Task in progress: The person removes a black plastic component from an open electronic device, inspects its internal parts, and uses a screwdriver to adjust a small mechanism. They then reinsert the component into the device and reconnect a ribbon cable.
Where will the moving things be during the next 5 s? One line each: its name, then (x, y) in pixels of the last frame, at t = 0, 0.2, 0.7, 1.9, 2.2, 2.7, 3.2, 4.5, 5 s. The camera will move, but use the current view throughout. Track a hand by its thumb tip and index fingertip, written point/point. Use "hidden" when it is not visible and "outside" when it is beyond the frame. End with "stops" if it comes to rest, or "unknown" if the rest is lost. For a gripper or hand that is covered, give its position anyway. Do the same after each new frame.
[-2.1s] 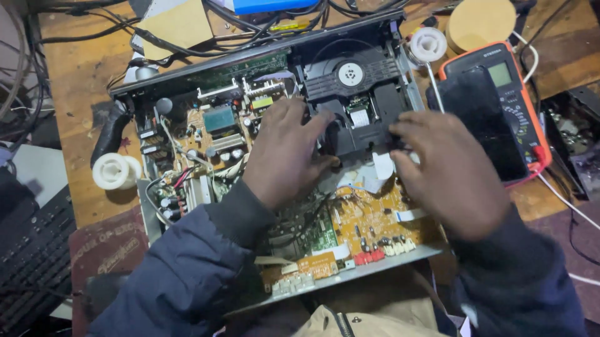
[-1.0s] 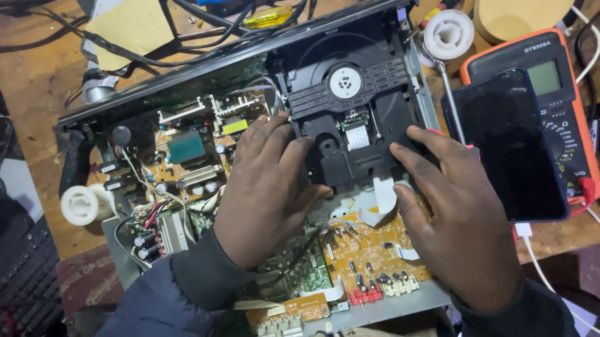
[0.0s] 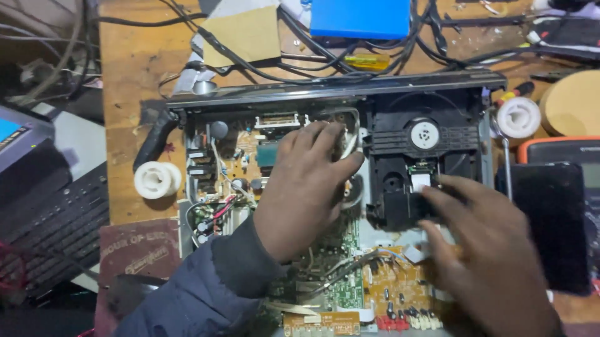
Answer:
left hand: (346, 188)/(354, 160) (333, 195)/(346, 176) (330, 186)/(340, 172) (369, 105)/(391, 76) (388, 96)/(391, 83) (381, 101)/(402, 69) (396, 99)/(420, 69) (393, 88)/(418, 67) (386, 50)/(400, 49)
right hand: (426, 227)/(426, 188) (409, 223)/(396, 180) (407, 217)/(395, 184) (414, 222)/(399, 191) (409, 221)/(399, 196) (408, 218)/(394, 191) (403, 221)/(390, 191) (418, 223)/(395, 188) (420, 222)/(400, 190)

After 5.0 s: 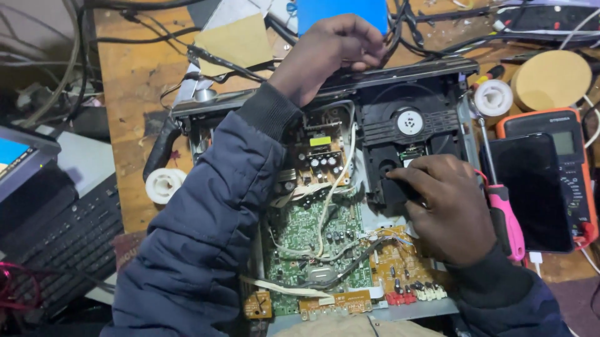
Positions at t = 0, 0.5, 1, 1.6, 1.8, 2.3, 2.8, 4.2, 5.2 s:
white ribbon cable: hidden hidden hidden hidden hidden hidden (421, 223) (421, 223) (447, 232)
left hand: (367, 49)/(380, 46) (373, 66)/(383, 66) (372, 67)/(379, 62) (370, 69)/(375, 69) (369, 72)/(373, 73) (367, 70)/(373, 69) (371, 68)/(374, 67) (381, 220)/(393, 211) (358, 312)/(374, 290)
right hand: (413, 201)/(393, 174) (411, 199)/(394, 171) (421, 207)/(404, 177) (408, 201)/(392, 173) (416, 202)/(397, 172) (414, 203)/(400, 173) (432, 203)/(409, 171) (526, 213)/(507, 194) (454, 248)/(444, 221)

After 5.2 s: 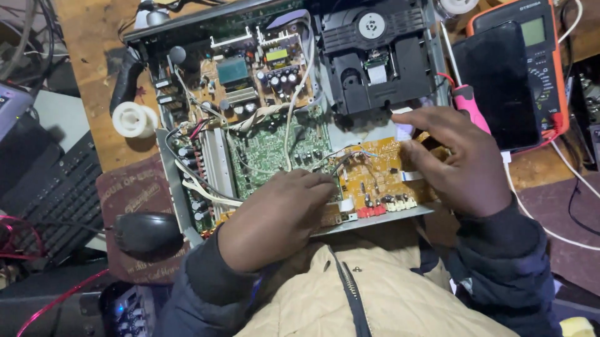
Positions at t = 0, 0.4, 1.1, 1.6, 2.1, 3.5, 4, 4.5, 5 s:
black plastic disc drive mechanism: (375, 51) (375, 51) (375, 51) (375, 78) (377, 73) stops
white ribbon cable: (403, 129) (366, 141) (382, 148) stops
left hand: (319, 213)/(336, 195) (320, 195)/(328, 187) (313, 160)/(323, 128) (309, 166)/(339, 137) (324, 172)/(337, 128) (333, 167)/(342, 127) (326, 168)/(343, 129) (320, 158)/(330, 129) (319, 161)/(336, 142)
right hand: (409, 142)/(398, 115) (367, 185)/(341, 166) (424, 118)/(418, 95) (428, 101)/(426, 71) (434, 100)/(429, 65) (444, 98)/(428, 79) (442, 98)/(426, 82) (439, 96)/(426, 79) (437, 95)/(425, 79)

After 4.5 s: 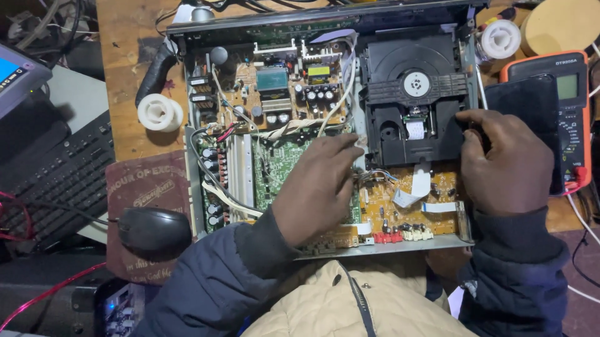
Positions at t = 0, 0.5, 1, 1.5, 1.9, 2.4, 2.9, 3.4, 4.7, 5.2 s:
black plastic disc drive mechanism: (415, 103) (415, 102) (415, 103) (417, 102) (428, 86) (415, 78) (417, 82) stops
white ribbon cable: (417, 187) (417, 187) (417, 187) (417, 187) (417, 187) (417, 187) (417, 187) (417, 187) (433, 180) (454, 165)
left hand: (350, 178)/(363, 151) (347, 181)/(366, 164) (346, 172)/(364, 144) (362, 174)/(367, 140) (363, 178)/(382, 141) (371, 186)/(379, 144) (357, 178)/(380, 146) (351, 185)/(381, 155) (335, 236)/(346, 219) (336, 237)/(346, 220)
right hand: (473, 135)/(462, 116) (471, 133)/(461, 116) (471, 131)/(462, 119) (469, 132)/(462, 118) (485, 132)/(466, 122) (460, 132)/(461, 109) (485, 138)/(466, 117) (453, 156)/(437, 132) (433, 185)/(429, 177) (449, 172)/(444, 166)

